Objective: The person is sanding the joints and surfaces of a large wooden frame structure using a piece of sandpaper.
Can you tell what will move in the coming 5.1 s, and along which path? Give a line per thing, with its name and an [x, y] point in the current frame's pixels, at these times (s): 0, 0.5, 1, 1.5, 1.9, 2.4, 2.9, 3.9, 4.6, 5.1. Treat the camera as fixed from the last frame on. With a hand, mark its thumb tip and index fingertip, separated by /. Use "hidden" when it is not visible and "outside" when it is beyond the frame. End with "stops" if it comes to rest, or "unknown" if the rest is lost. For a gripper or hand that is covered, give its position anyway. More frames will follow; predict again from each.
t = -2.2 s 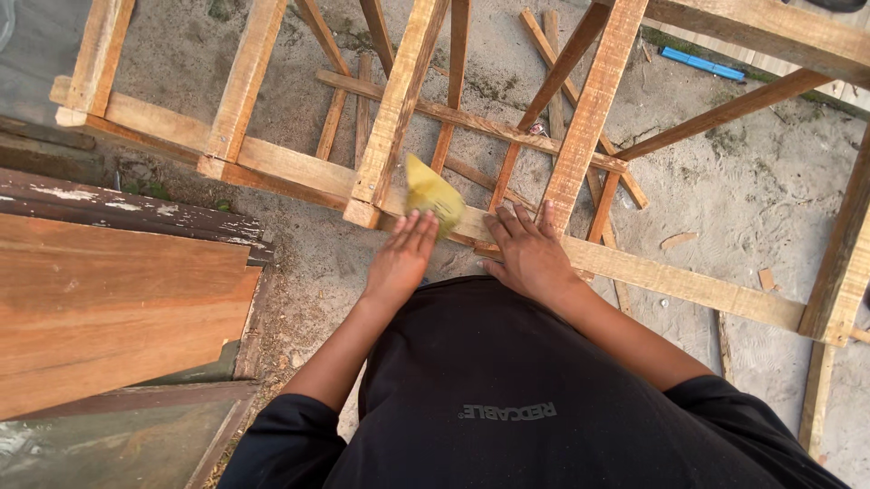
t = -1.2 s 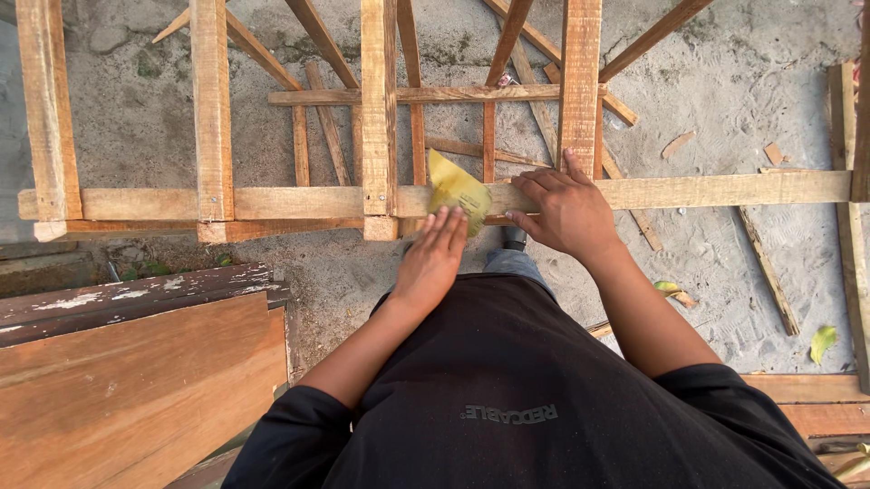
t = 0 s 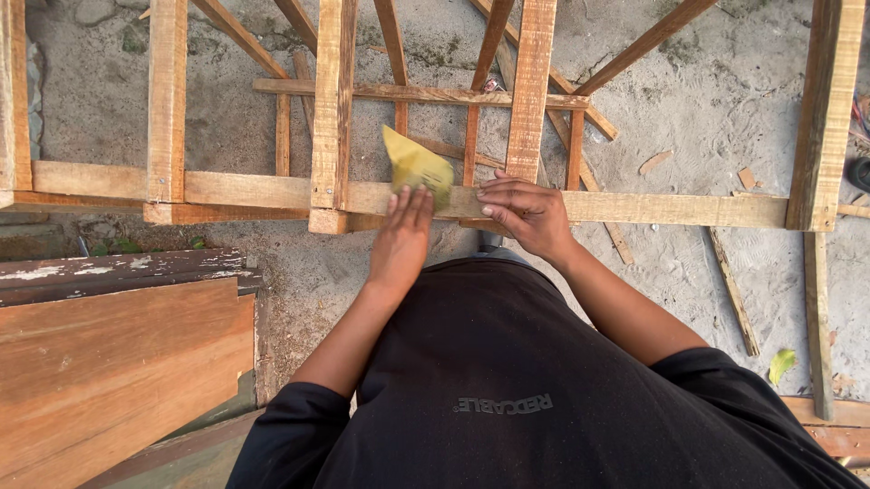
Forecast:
yellow sandpaper piece: [419, 168] [462, 182] [430, 166] [471, 184] [420, 164] [438, 181] [397, 176] [325, 168] [302, 168] [317, 178]
left hand: [423, 220]/[432, 189] [455, 230]/[466, 202] [437, 217]/[446, 185] [462, 231]/[476, 202] [421, 212]/[430, 181] [426, 224]/[438, 196] [393, 220]/[410, 190] [313, 215]/[333, 191] [295, 227]/[315, 200] [300, 232]/[322, 207]
right hand: [485, 210]/[479, 200] [497, 204]/[493, 199] [500, 202]/[496, 197] [511, 215]/[513, 203] [485, 200]/[487, 193] [488, 204]/[492, 192] [486, 203]/[487, 186] [483, 200]/[484, 182] [416, 228]/[437, 180] [368, 221]/[362, 179]

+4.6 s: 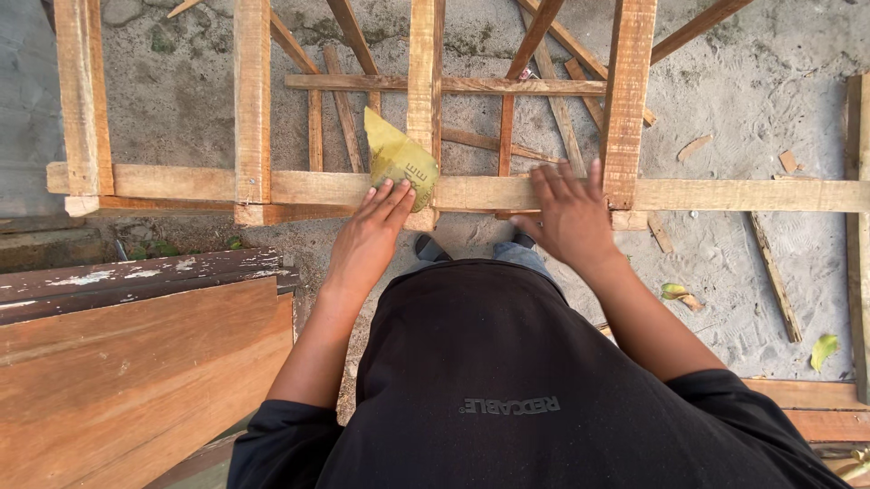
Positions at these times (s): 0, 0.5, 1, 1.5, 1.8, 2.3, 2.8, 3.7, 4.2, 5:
yellow sandpaper piece: [401, 162] [417, 172] [407, 166] [425, 168] [423, 156] [428, 152] [433, 147] [432, 80] [435, 86] [433, 96]
left hand: [394, 222]/[413, 194] [400, 226]/[420, 201] [400, 217]/[419, 192] [418, 216]/[431, 191] [408, 208]/[426, 185] [397, 195]/[424, 176] [398, 195]/[424, 172] [444, 201]/[434, 186] [454, 209]/[441, 190] [451, 211]/[443, 198]
right hand: [511, 219]/[533, 170] [463, 213]/[460, 171] [466, 211]/[465, 169] [469, 215]/[469, 173] [471, 218]/[466, 177] [458, 221]/[457, 181] [448, 220]/[464, 165] [463, 129]/[429, 116] [470, 129]/[432, 125] [468, 135]/[433, 130]

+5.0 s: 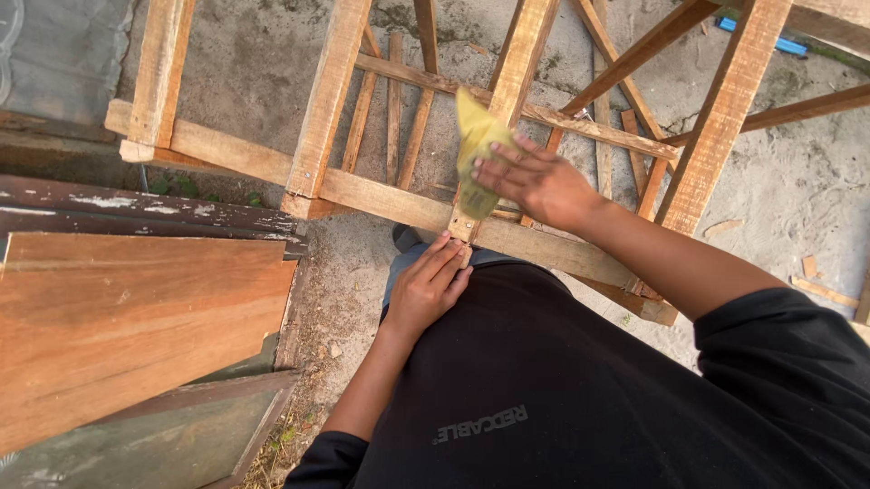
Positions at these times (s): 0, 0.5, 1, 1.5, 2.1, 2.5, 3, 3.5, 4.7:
yellow sandpaper piece: [480, 149] [493, 129] [503, 130] [503, 149] [492, 142] [480, 178] [479, 178] [481, 170] [476, 177]
right hand: [503, 196]/[470, 183] [514, 170]/[480, 171] [519, 178]/[489, 170] [521, 178]/[496, 174] [514, 188]/[483, 180] [515, 188]/[482, 188] [513, 194]/[481, 190] [511, 203]/[482, 195] [513, 209]/[475, 207]

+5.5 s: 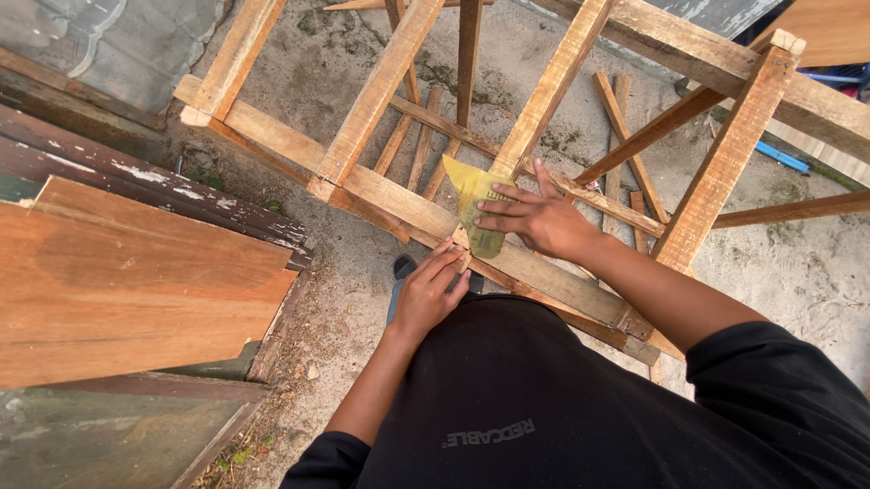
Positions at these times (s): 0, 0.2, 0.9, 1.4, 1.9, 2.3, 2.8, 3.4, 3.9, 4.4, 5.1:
yellow sandpaper piece: [478, 202] [483, 196] [508, 164] [478, 190] [478, 189] [484, 171] [480, 172] [475, 179] [484, 162] [479, 162] [467, 199]
right hand: [512, 222]/[481, 213] [515, 221]/[479, 211] [529, 210]/[497, 196] [513, 218]/[479, 206] [515, 214]/[480, 203] [511, 212]/[476, 206] [509, 215]/[473, 209] [508, 211]/[474, 209] [502, 206]/[475, 197] [495, 193]/[477, 188] [501, 222]/[467, 217]

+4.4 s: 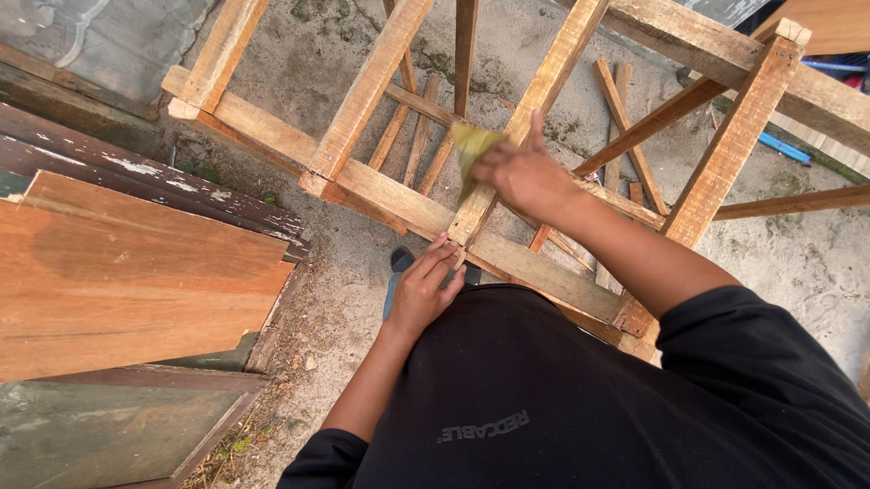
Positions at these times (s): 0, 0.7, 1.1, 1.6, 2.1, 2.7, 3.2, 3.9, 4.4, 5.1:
yellow sandpaper piece: [474, 149] [463, 188] [475, 168] [469, 185] [473, 187] [477, 187] [484, 182] [483, 190] [473, 203] [490, 162]
right hand: [490, 181]/[473, 176] [496, 210]/[463, 205] [506, 209]/[461, 202] [496, 214]/[459, 207] [493, 221]/[461, 213] [494, 223]/[463, 215] [501, 224]/[474, 212] [516, 215]/[479, 208] [506, 231]/[471, 216] [510, 212]/[474, 198]

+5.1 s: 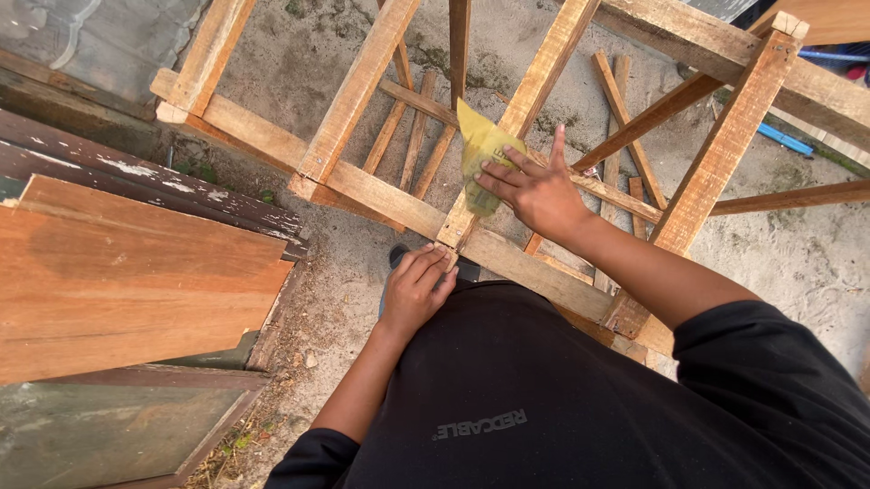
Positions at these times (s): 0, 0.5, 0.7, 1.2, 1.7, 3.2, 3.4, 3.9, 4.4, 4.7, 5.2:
yellow sandpaper piece: [487, 155] [470, 168] [461, 185] [486, 144] [474, 177] [475, 131] [461, 158] [467, 151] [484, 124] [474, 137] [464, 146]
left hand: [454, 269]/[449, 257] [455, 266]/[450, 254] [456, 266]/[451, 252] [452, 263]/[448, 252] [454, 265]/[449, 254] [460, 255]/[454, 241] stops
right hand: [507, 206]/[470, 192] [502, 201]/[464, 191] [493, 210]/[456, 203] [510, 195]/[472, 182] [507, 199]/[472, 189] [499, 174]/[465, 166] [503, 173]/[465, 168] [498, 173]/[465, 168] [508, 169]/[475, 159] [500, 181]/[466, 172] [490, 175]/[464, 169]

